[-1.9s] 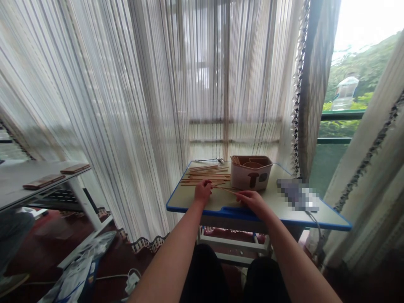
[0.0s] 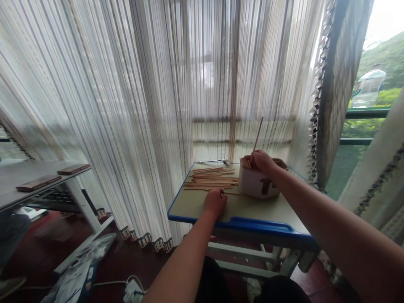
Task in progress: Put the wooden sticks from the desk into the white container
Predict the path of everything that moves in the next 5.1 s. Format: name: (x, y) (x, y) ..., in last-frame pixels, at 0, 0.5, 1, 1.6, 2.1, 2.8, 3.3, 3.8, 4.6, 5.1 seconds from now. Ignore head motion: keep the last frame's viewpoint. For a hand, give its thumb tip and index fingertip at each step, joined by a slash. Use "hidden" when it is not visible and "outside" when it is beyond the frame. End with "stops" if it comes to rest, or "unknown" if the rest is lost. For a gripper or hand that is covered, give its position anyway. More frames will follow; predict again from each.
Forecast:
thin wooden stick: (260, 140) (244, 146) hidden hidden hidden hidden hidden hidden hidden hidden
left hand: (224, 196)/(224, 196) (223, 196)/(223, 198) (222, 195)/(223, 198) (222, 195)/(222, 197) (217, 195)/(216, 191) (208, 195)/(211, 188) (212, 189)/(214, 189) (212, 188)/(214, 191) (213, 190)/(214, 188) (212, 188)/(214, 188)

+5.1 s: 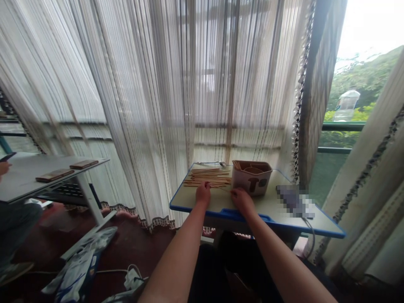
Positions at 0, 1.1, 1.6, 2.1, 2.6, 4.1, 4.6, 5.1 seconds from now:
thin wooden stick: (221, 189) (223, 187) (238, 176) (259, 149) hidden hidden hidden hidden
thin wooden stick: hidden hidden hidden hidden hidden hidden (208, 189) (224, 192)
left hand: (209, 183)/(210, 183) (207, 178)/(211, 188) (211, 169)/(213, 174) (218, 174)/(216, 176) (213, 179)/(215, 178) (217, 187)/(218, 188) (219, 189)/(221, 190) (214, 181)/(215, 180)
right hand: (233, 193)/(231, 192) (235, 190)/(232, 190) (243, 188)/(238, 186) (250, 159)/(249, 158) (241, 162)/(241, 163) (232, 190)/(229, 191) (231, 190)/(229, 189) (234, 192)/(234, 194)

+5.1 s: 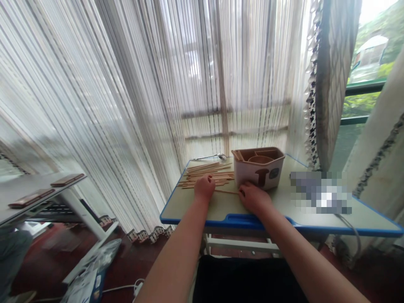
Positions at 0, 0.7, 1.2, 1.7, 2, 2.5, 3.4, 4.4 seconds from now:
thin wooden stick: (226, 192) (226, 185) (227, 184) (226, 184) (225, 184) (228, 188) (228, 186) (272, 135)
left hand: (212, 180)/(213, 178) (208, 173)/(211, 178) (203, 170)/(209, 176) (203, 170)/(208, 176) (202, 170)/(208, 176) (204, 171)/(209, 176) (204, 172)/(209, 177) (211, 176)/(213, 181)
right hand: (239, 192)/(240, 193) (244, 186)/(242, 187) (245, 186)/(243, 185) (245, 187)/(243, 186) (243, 188)/(240, 187) (240, 193)/(236, 192) (241, 193)/(238, 191) (257, 150)/(254, 149)

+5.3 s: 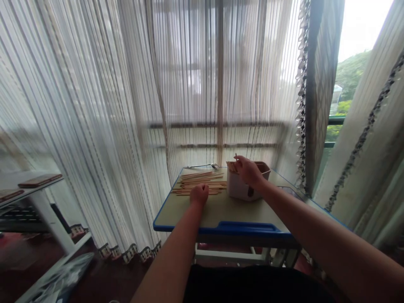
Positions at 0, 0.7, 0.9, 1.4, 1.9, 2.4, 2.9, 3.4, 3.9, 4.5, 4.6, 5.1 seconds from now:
thin wooden stick: hidden hidden hidden (206, 202) (213, 200) (238, 186) (240, 188) (237, 189) (235, 198) (238, 153) (233, 152) (231, 159)
left hand: (207, 184)/(207, 189) (212, 194)/(210, 191) (214, 195)/(215, 195) (219, 198)/(219, 196) (225, 198)/(220, 200) (211, 191)/(211, 191) (214, 191)/(215, 189) (212, 189)/(211, 193) (210, 189)/(212, 192) (210, 189)/(211, 193) (210, 189)/(211, 192) (208, 187)/(208, 189)
right hand: (236, 162)/(234, 159) (238, 202)/(234, 201) (237, 200)/(234, 199) (237, 199)/(235, 199) (233, 204)/(231, 204) (257, 188)/(254, 186) (261, 189)/(259, 188) (255, 191)/(252, 190) (240, 202)/(242, 207) (233, 157)/(236, 164) (229, 156)/(234, 164) (229, 157)/(229, 158)

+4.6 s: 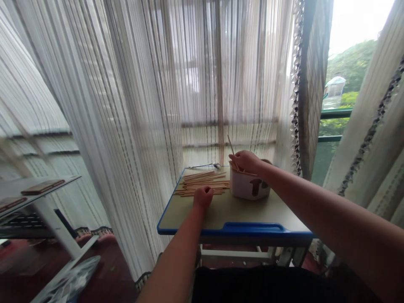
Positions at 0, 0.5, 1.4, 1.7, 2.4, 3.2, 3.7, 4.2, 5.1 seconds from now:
thin wooden stick: hidden hidden hidden hidden hidden (239, 190) (231, 195) (233, 195) (247, 145)
left hand: (211, 190)/(213, 193) (209, 189)/(210, 190) (214, 196)/(212, 195) (213, 196)/(212, 196) (228, 200)/(228, 201) (230, 196)/(230, 192) (225, 188)/(225, 192) (224, 193)/(222, 190) (219, 194)/(212, 192)
right hand: (230, 156)/(235, 165) (230, 157)/(230, 158) (242, 165)/(238, 157) (246, 198)/(240, 191) (238, 202)/(235, 201) (251, 193)/(249, 189) (240, 201)/(237, 193) (240, 200)/(238, 201) (240, 161)/(241, 165)

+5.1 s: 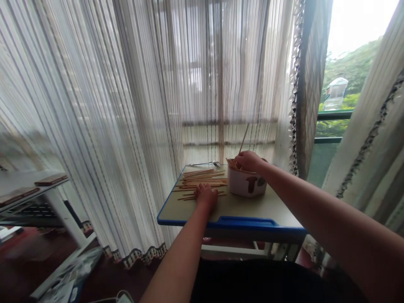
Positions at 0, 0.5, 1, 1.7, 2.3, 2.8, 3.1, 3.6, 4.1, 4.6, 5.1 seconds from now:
thin wooden stick: (242, 143) (236, 156) (232, 162) hidden hidden hidden hidden hidden hidden hidden hidden
thin wooden stick: (202, 198) (202, 198) (202, 198) (202, 198) (220, 195) (221, 196) (230, 189) (236, 191) (239, 193) (236, 189) (227, 185)
left hand: (215, 189)/(209, 187) (216, 191)/(210, 188) (216, 192)/(209, 187) (213, 193)/(210, 189) (216, 193)/(217, 192) (216, 195)/(216, 194) (213, 191)/(214, 190) (214, 193)/(215, 193) (219, 197)/(219, 195) (214, 193)/(215, 192) (216, 189)/(217, 188)
right hand: (236, 158)/(236, 162) (227, 153)/(234, 162) (227, 152)/(227, 153) (229, 152)/(228, 151) (230, 195)/(228, 196) (232, 195)/(230, 196) (248, 188)/(246, 186) (261, 188)/(258, 186) (265, 189)/(262, 187) (253, 192)/(249, 190) (237, 194)/(235, 184)

